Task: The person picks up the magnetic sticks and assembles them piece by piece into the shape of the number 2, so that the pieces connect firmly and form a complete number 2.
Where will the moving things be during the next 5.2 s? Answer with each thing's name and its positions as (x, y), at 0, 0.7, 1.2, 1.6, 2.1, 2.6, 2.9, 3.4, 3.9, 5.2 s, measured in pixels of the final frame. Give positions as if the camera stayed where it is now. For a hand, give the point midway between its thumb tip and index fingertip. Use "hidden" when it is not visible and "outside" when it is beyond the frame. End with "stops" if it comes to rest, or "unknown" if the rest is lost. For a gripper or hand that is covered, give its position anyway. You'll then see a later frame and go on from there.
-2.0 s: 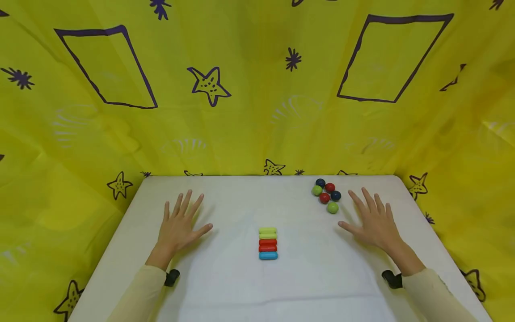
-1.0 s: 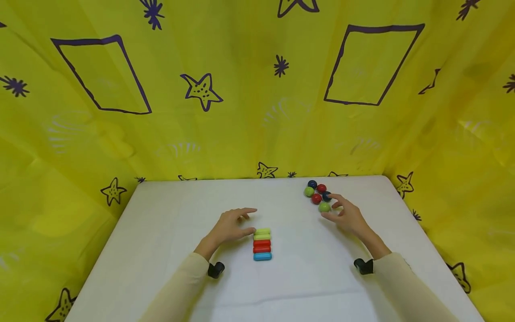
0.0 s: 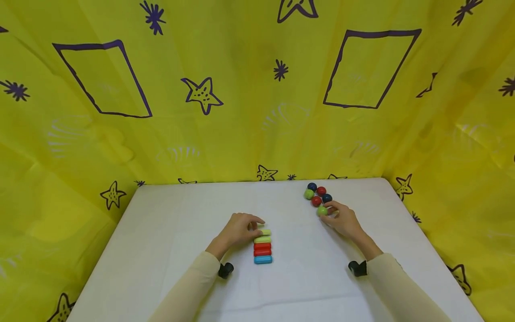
light green magnetic stick: (263, 233) (263, 230) (269, 229) (280, 228) (294, 226) (302, 225) (302, 225) (303, 225) (308, 226) (309, 226)
light green magnetic ball: (322, 211) (319, 215) (315, 219) (314, 222) (313, 224) (314, 224) (315, 224) (316, 225) (321, 225) (323, 224)
left hand: (267, 229) (267, 231) (274, 230) (285, 228) (299, 227) (306, 226) (306, 226) (308, 226) (310, 213) (320, 202)
right hand: (326, 213) (323, 217) (319, 221) (319, 223) (317, 225) (318, 225) (319, 225) (320, 226) (325, 226) (326, 227)

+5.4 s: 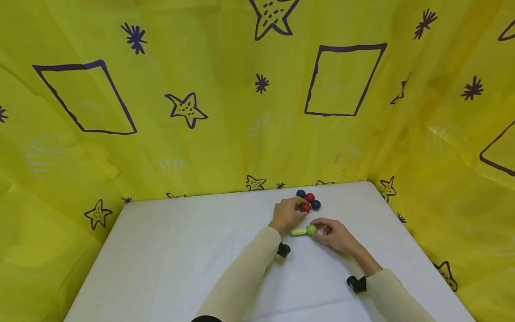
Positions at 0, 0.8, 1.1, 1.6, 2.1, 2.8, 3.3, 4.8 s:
light green magnetic stick: (299, 233) (298, 232) (297, 230) (297, 228) (295, 227) (295, 227) (292, 228) (266, 211)
light green magnetic ball: (311, 230) (311, 230) (311, 229) (309, 226) (308, 225) (308, 226) (305, 226) (278, 209)
red magnetic ball: (305, 207) (302, 211) (291, 213) (278, 222) (283, 227) (282, 228) (279, 228) (254, 210)
left hand: (311, 208) (308, 212) (296, 214) (284, 224) (288, 229) (289, 229) (284, 230) (259, 211)
right hand: (315, 231) (315, 232) (315, 230) (314, 228) (312, 227) (312, 227) (308, 227) (283, 209)

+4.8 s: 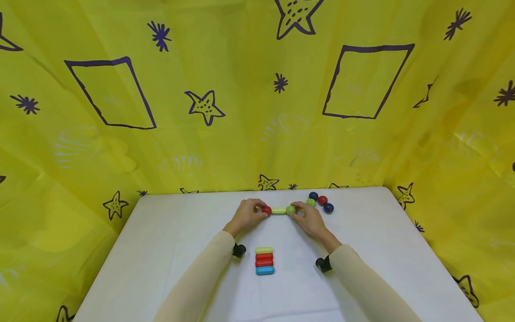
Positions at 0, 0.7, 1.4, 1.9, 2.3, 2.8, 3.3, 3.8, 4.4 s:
light green magnetic stick: (264, 250) (264, 250) (264, 250) (263, 250) (263, 250) (265, 250) (266, 246) (282, 229) (294, 221)
right hand: (295, 211) (292, 206) (273, 240) (266, 249) (268, 250) (269, 251) (270, 249) (285, 230) (298, 219)

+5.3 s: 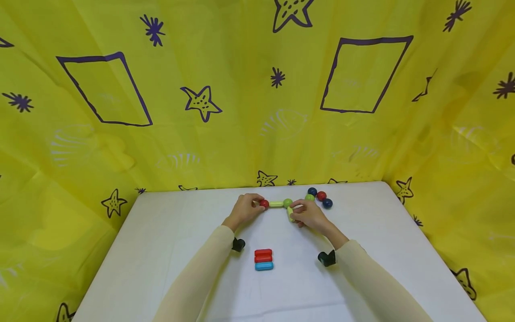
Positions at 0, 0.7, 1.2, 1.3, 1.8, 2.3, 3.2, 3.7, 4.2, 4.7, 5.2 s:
dark blue magnetic ball: (327, 203) (327, 203) (327, 203) (327, 203) (327, 203) (327, 203) (328, 204) (327, 204) (316, 209) (301, 218) (298, 222)
right hand: (295, 213) (294, 214) (294, 214) (294, 213) (312, 203) (328, 200) (333, 204) (332, 205) (321, 210) (306, 220) (303, 223)

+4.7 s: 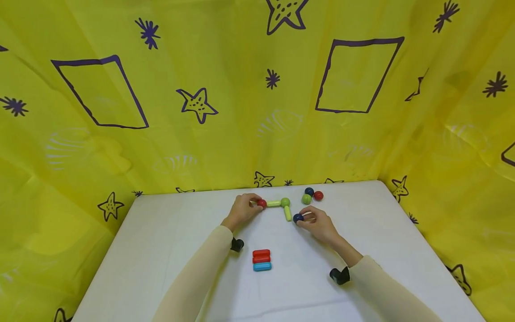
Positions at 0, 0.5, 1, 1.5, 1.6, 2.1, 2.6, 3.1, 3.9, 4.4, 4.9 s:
left hand: (267, 205) (267, 205) (267, 205) (276, 199) (281, 200) (294, 211) (294, 216) (294, 215) (294, 214) (292, 213) (280, 227)

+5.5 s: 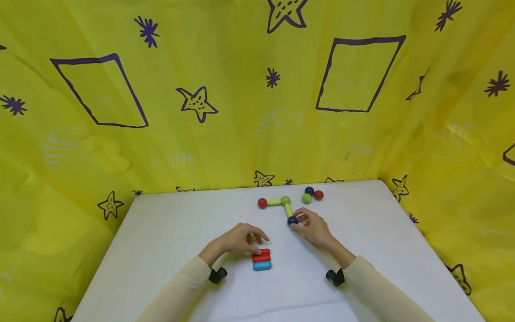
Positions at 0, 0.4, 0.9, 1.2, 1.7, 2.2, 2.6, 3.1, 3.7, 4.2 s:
red magnetic stick: (262, 252) (262, 252) (263, 252) (263, 250) (262, 236) (264, 228) (270, 222) (276, 222) (281, 222) (281, 222)
left hand: (268, 248) (268, 251) (267, 253) (267, 252) (267, 238) (269, 229) (276, 224) (281, 223) (285, 223) (286, 223)

